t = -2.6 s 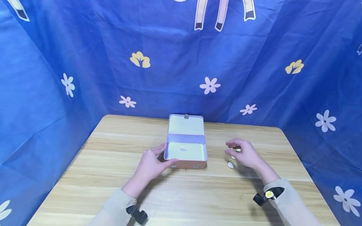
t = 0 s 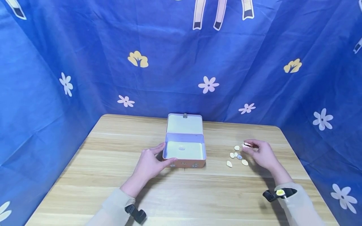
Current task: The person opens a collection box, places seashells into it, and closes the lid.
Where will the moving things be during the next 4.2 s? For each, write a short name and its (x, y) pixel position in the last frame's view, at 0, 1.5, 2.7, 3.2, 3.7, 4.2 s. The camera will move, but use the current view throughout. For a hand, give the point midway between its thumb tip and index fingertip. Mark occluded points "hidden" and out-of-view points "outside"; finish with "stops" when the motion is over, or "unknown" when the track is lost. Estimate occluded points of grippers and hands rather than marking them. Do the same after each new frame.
brown striped seashell: (247, 146) (197, 142) (183, 146) (195, 153) stops
right hand: (234, 145) (184, 144) (172, 148) (174, 145) (193, 139) (215, 140)

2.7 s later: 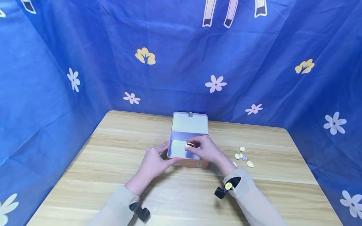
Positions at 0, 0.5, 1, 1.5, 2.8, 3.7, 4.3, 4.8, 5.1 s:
brown striped seashell: (189, 146) (202, 153) stops
oval cream seashell: (242, 149) (242, 149) (242, 149) hidden (242, 148) (245, 145) (236, 141) (221, 140) (213, 139)
right hand: (176, 147) (179, 144) (198, 138) (220, 141) (232, 149) (232, 146) (223, 141) (208, 140) (200, 141)

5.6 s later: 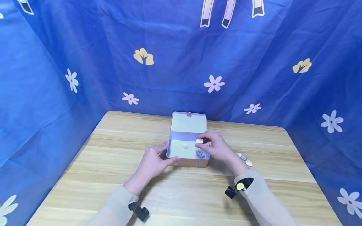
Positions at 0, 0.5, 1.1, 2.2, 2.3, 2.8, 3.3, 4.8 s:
oval cream seashell: (199, 141) (190, 143) (186, 152) stops
round cream seashell: (236, 156) (236, 156) (236, 156) (236, 156) (236, 156) (236, 156) (236, 155) (226, 145)
right hand: (186, 143) (178, 145) (175, 145) (218, 145) (220, 147) (226, 154) (225, 156) (214, 147)

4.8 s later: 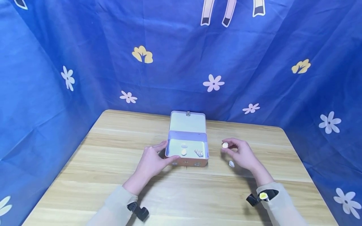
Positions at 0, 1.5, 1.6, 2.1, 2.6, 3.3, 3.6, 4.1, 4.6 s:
round cream seashell: (225, 145) (193, 141) (191, 141) (189, 143) (187, 145) (190, 148) stops
right hand: (213, 147) (181, 142) (179, 143) (177, 144) (176, 147) (190, 140) (202, 142) (216, 151) (221, 161)

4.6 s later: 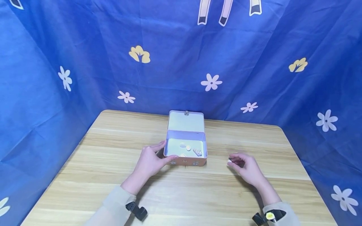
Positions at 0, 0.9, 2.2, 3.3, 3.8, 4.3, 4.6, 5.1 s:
teardrop-shaped cream seashell: (230, 162) (230, 163) (226, 151) (198, 138) (187, 141) (184, 145) (182, 147) (179, 150)
right hand: (220, 160) (219, 164) (215, 152) (186, 140) (174, 142) (172, 146) (171, 146) (173, 142)

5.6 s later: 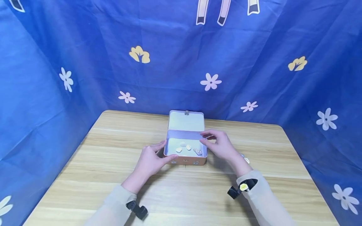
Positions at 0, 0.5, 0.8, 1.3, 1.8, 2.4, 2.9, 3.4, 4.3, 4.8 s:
tiny white seashell: (237, 154) (237, 154) (237, 154) (237, 154) (238, 153) (237, 154) (237, 155) (236, 154) (233, 148) (224, 148)
right hand: (191, 138) (214, 141) (223, 144) (228, 151) (227, 154) (226, 155) (227, 155) (226, 155) (223, 148) (214, 148)

